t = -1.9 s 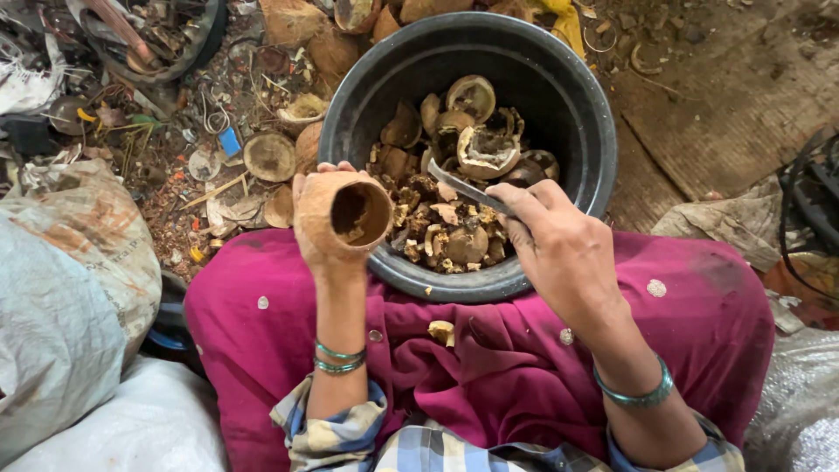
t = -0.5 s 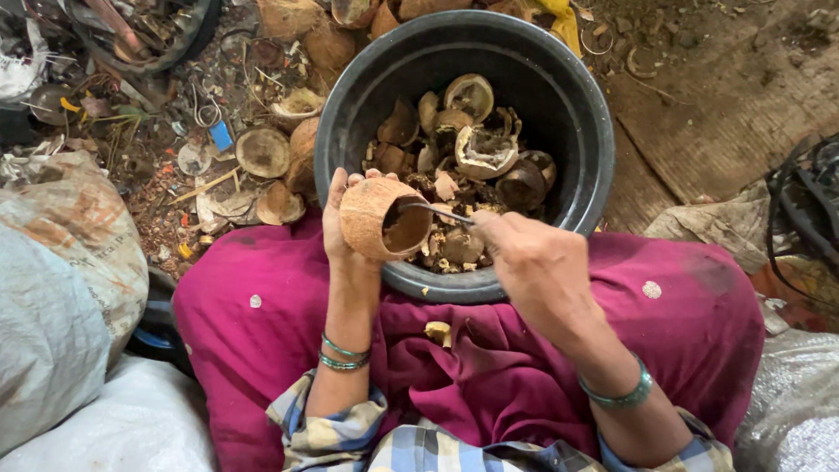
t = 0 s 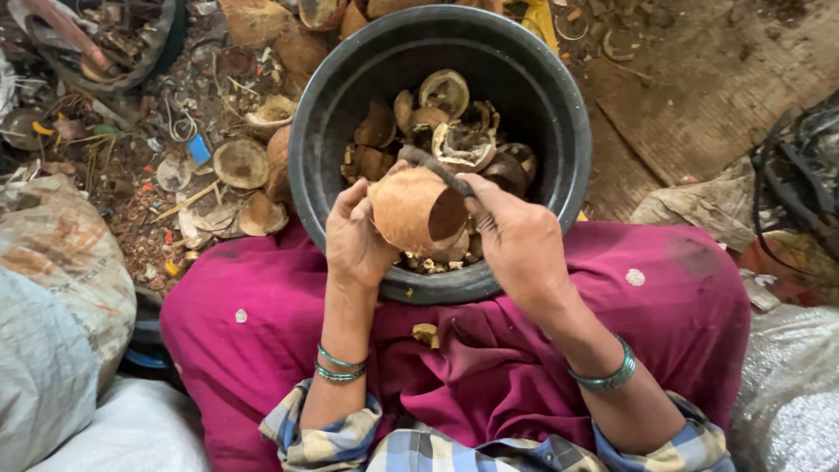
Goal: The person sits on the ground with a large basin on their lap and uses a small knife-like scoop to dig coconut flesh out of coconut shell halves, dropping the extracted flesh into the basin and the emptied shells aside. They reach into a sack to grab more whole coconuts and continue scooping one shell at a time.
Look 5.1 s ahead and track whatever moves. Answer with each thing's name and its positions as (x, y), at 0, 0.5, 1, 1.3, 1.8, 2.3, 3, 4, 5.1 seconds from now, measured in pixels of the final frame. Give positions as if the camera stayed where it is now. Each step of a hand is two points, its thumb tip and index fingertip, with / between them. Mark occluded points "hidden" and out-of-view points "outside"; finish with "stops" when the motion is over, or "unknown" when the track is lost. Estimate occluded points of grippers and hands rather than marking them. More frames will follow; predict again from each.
hollow brown coconut shell: (418, 210) (376, 222) (350, 201) (358, 211) (385, 241) (369, 209) (369, 203) (387, 218) (392, 201)
curved metal scooping knife: (448, 178) (419, 211) (441, 228) (416, 253) (415, 274) (404, 249) (402, 247) hidden (436, 246)
left hand: (369, 189)/(389, 169) (312, 175)/(385, 169) (298, 184)/(347, 154) (305, 182)/(372, 157) (358, 185)/(372, 195) (338, 168)/(361, 165) (327, 166)/(349, 160) (350, 175)/(366, 176) (356, 168)/(374, 163)
right hand: (468, 201)/(463, 170) (444, 239)/(435, 214) (463, 238)/(460, 215) (465, 265)/(431, 243) (445, 298)/(438, 277) (430, 272)/(424, 265) (433, 262)/(428, 256) (432, 277)/(429, 271) (464, 252)/(461, 249)

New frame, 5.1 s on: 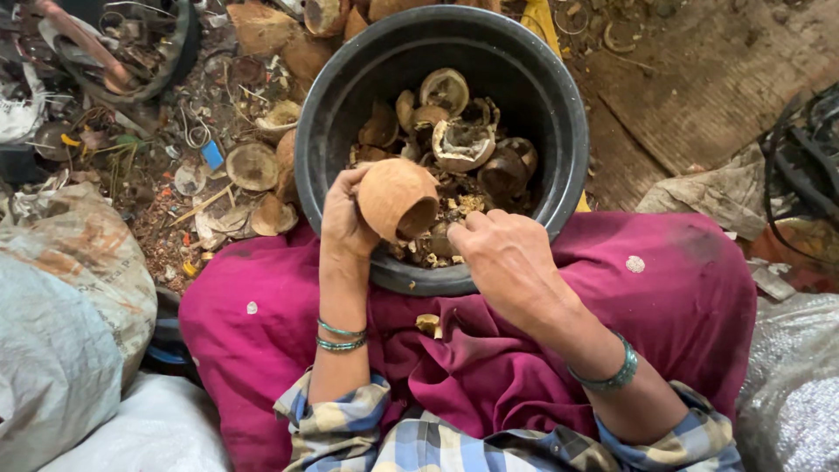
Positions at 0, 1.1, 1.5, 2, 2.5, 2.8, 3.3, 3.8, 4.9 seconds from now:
hollow brown coconut shell: (397, 199) (380, 196) (376, 187) (374, 172) (373, 177) (382, 178) (368, 192) (382, 191) (377, 190)
curved metal scooping knife: (439, 240) (399, 241) (396, 227) (412, 220) (428, 213) (448, 208) (432, 172) (429, 169) (456, 151)
left hand: (361, 168)/(379, 162) (343, 162)/(366, 156) (331, 163)/(361, 152) (299, 165)/(333, 148) (302, 158)/(337, 146) (313, 165)/(345, 157) (294, 171)/(333, 161) (298, 176)/(337, 163) (303, 175)/(333, 163)
right hand: (466, 245)/(464, 242) (423, 258)/(420, 249) (418, 241)/(415, 234) (428, 220)/(420, 214) (457, 221)/(450, 219) (479, 222)/(479, 227) (425, 198)/(427, 189) (422, 210)/(433, 180) (447, 187)/(441, 186)

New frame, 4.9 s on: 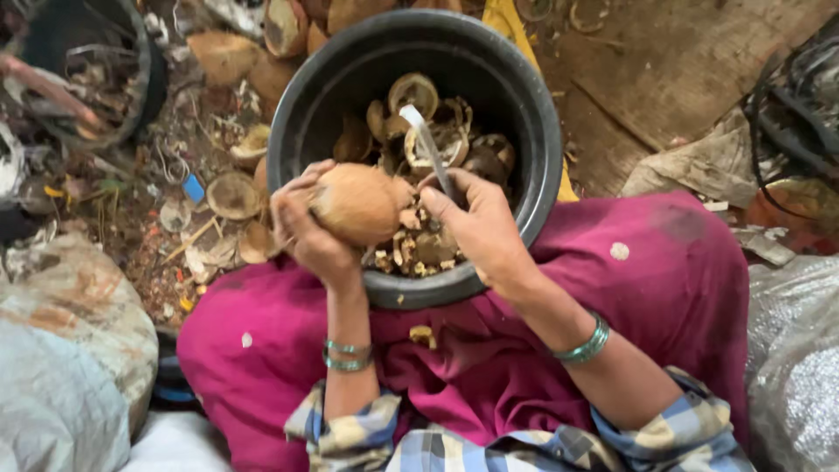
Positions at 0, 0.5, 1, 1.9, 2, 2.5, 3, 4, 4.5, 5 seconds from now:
hollow brown coconut shell: (358, 203) (363, 217) (372, 212) (306, 225) (311, 224) (340, 217) (379, 233) (375, 229) (358, 213) (356, 212)
curved metal scooping knife: (431, 153) (410, 174) (405, 168) (433, 152) (424, 176) (403, 244) hidden hidden (384, 250) (386, 247)
left hand: (280, 199)/(310, 182) (280, 211)/(319, 193) (287, 204)/(329, 189) (261, 229)/(291, 185) (274, 234)/(296, 184) (292, 190)/(313, 188) (341, 183)/(366, 192) (337, 181)/(364, 188) (310, 186)/(341, 179) (302, 190)/(331, 181)
right hand: (427, 192)/(421, 190) (401, 217)/(408, 197) (411, 209)/(421, 199) (465, 182)/(457, 154) (458, 198)/(450, 173) (444, 252)/(421, 228) (439, 291)/(423, 255) (416, 284)/(415, 268) (410, 268)/(402, 244) (418, 258)/(412, 247)

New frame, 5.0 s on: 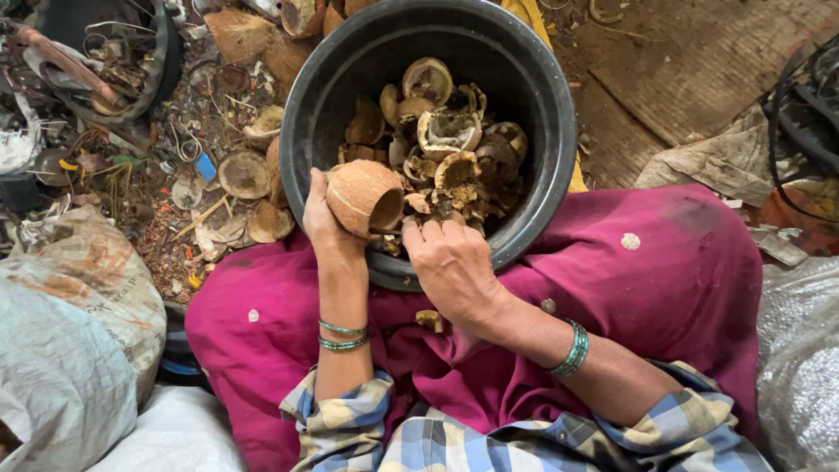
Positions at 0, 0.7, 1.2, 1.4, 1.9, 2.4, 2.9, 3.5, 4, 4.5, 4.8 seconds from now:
hollow brown coconut shell: (364, 198) (364, 204) (365, 189) (368, 179) (368, 171) (380, 165) (351, 170) (93, 247) outside hidden hidden
curved metal scooping knife: (393, 232) hidden hidden hidden (432, 188) (467, 177) (457, 136) (483, 59) (483, 58) (470, 95) (469, 103)
left hand: (311, 173)/(341, 166) (337, 165)/(368, 166) (305, 174)/(336, 166) (304, 166)/(335, 155) (308, 161)/(337, 146) (357, 165)/(362, 150) (257, 174)/(294, 152) outside outside outside (437, 287)/(446, 271)
right hand: (425, 244)/(419, 233) (449, 251)/(438, 235) (412, 243)/(407, 229) (415, 234)/(412, 227) (456, 196)/(445, 191) (494, 178)/(506, 177) (487, 138)/(474, 163) (503, 88)/(503, 107) (502, 87)/(500, 104) (492, 121)/(478, 134) (494, 121)/(474, 145)

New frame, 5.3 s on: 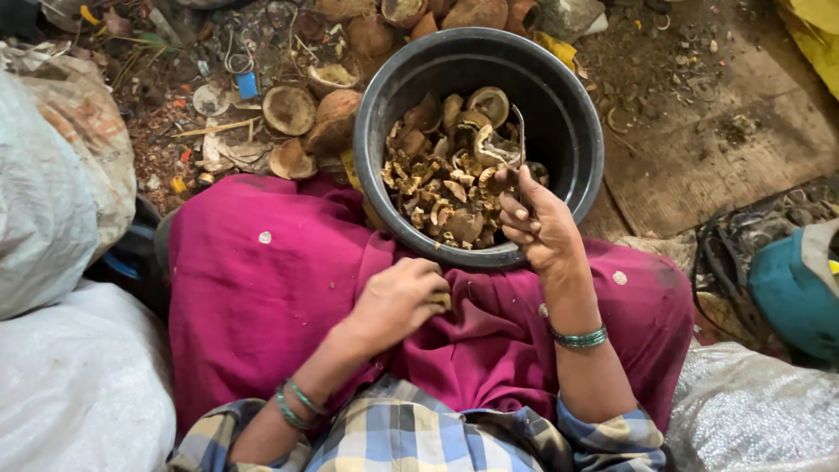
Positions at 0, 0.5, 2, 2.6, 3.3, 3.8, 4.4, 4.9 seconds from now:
curved metal scooping knife: (520, 147) (541, 142) (560, 181) (555, 182) (554, 173) (601, 112) (450, 4) outside
small yellowish piece of coconut flesh: (440, 300) (465, 187) hidden hidden hidden hidden hidden hidden
left hand: (444, 307)/(444, 295) (464, 223)/(463, 176) (359, 148)/(354, 146) (359, 139)/(356, 146) (368, 156)/(361, 155) (376, 160)/(369, 155) (392, 156)/(382, 153) (380, 149)/(382, 144)
right hand: (527, 169)/(501, 180) (530, 172)/(520, 178) (559, 191)/(570, 187) (555, 192)/(565, 189) (559, 190)/(565, 190) (585, 144)/(585, 153) (451, 19)/(462, 24) outside

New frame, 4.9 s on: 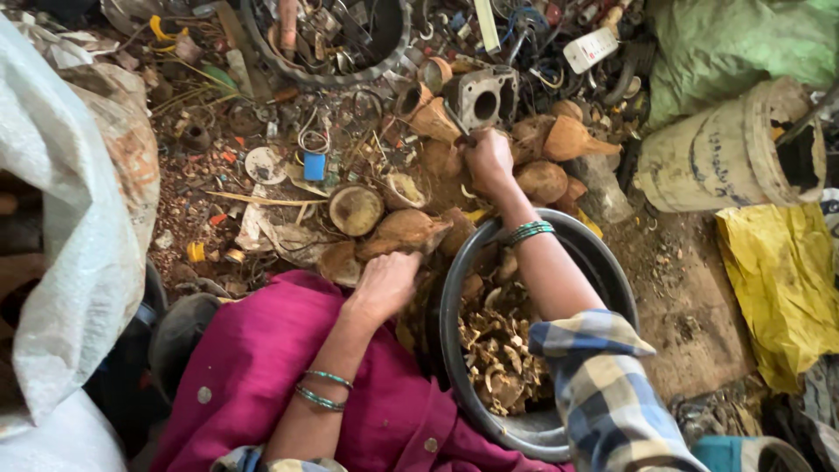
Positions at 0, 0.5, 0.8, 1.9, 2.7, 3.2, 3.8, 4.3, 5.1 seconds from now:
curved metal scooping knife: (458, 123) (450, 126) (452, 128) (454, 121) (650, 193) (536, 315) (497, 324) (563, 331) (536, 326)
conical husked coconut half with white flesh: (434, 121) (434, 121) (434, 121) (430, 118) (578, 194) (501, 350) (452, 366) (495, 329) (495, 344)
left hand: (413, 270)/(415, 263) (420, 271)/(420, 267) (417, 272)/(420, 268) (425, 267)/(425, 266) (442, 228)/(438, 224) (459, 317)/(493, 311) (422, 301)/(462, 323) (472, 265)/(482, 274) (472, 297)/(493, 312)
right hand: (452, 137)/(458, 130) (442, 133)/(456, 117) (447, 135)/(458, 120) (440, 124)/(453, 121) (621, 216)/(622, 236) (522, 353)/(515, 365) (492, 356)/(489, 332) (549, 351)/(543, 333) (519, 343)/(506, 323)

